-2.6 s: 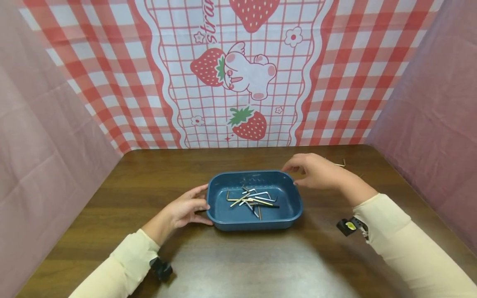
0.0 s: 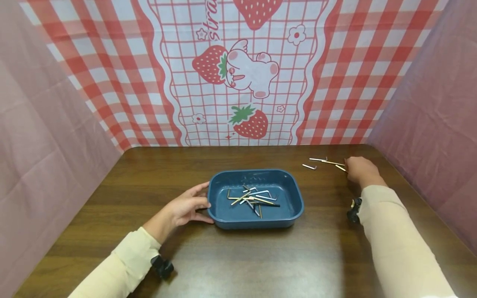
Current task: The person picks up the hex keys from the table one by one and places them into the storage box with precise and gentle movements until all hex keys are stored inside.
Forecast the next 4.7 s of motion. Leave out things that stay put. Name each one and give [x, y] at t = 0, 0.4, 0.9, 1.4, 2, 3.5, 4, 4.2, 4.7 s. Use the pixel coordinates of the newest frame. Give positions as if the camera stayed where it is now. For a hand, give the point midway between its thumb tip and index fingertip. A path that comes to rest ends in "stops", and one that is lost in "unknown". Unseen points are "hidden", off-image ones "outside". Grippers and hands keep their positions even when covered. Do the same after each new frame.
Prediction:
long gold hex key: [343, 169] [342, 168] [342, 169] [341, 170] [335, 172] hidden [271, 182] [259, 192] [248, 198]
right hand: [352, 172] [354, 177] [351, 176] [348, 173] [338, 172] [301, 174] [276, 182] [266, 190] [251, 196]

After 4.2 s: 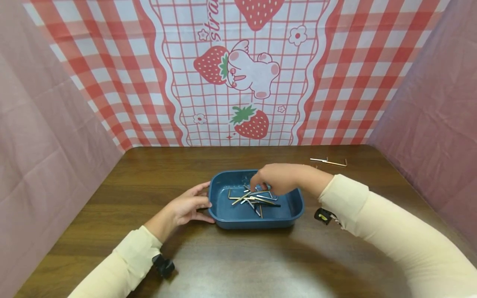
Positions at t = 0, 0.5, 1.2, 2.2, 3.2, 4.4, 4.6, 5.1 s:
long gold hex key: [260, 192] [249, 198] [260, 196] stops
right hand: [266, 190] [252, 196] [265, 187] [273, 181] [310, 165] [311, 167] stops

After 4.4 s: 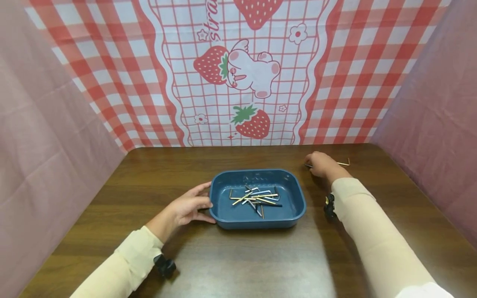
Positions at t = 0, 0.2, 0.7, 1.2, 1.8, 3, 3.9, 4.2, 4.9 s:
short silver hex key: [309, 166] [308, 166] [308, 169] hidden hidden hidden [296, 177] [286, 179] [251, 194]
right hand: [313, 166] [312, 167] [313, 169] [314, 171] [317, 174] [320, 176] [301, 178] [289, 181] [257, 192]

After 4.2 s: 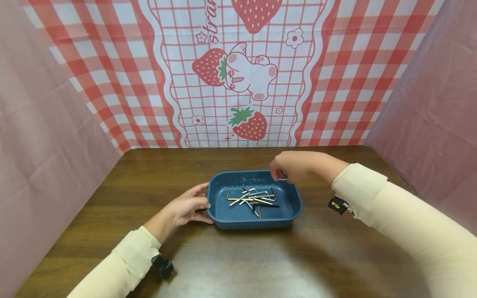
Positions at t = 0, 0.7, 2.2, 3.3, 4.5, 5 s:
short silver hex key: [282, 180] [248, 195] [248, 207] stops
right hand: [286, 181] [254, 193] [251, 190] [305, 164] [335, 163] [331, 167]

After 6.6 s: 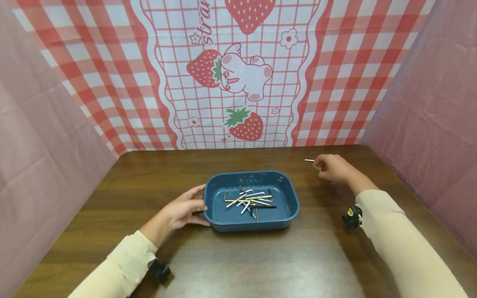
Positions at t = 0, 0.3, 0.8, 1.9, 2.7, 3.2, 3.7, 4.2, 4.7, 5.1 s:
gold hex key: [318, 169] [318, 174] [306, 175] [267, 184] [250, 200] [248, 214] stops
right hand: [321, 170] [317, 171] [306, 175] [263, 185] [245, 192] [240, 197] [241, 196] [263, 179] [293, 160] [306, 161]

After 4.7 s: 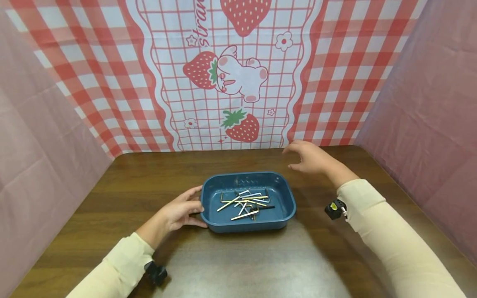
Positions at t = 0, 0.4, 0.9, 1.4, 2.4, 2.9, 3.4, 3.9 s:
silver hex key: [308, 161] [308, 161] [304, 161] [303, 164] [303, 167] [300, 168] [292, 173] [270, 185]
right hand: [290, 161] [302, 162] [307, 161] [309, 165] [307, 169] [304, 171] [296, 175] [275, 188]

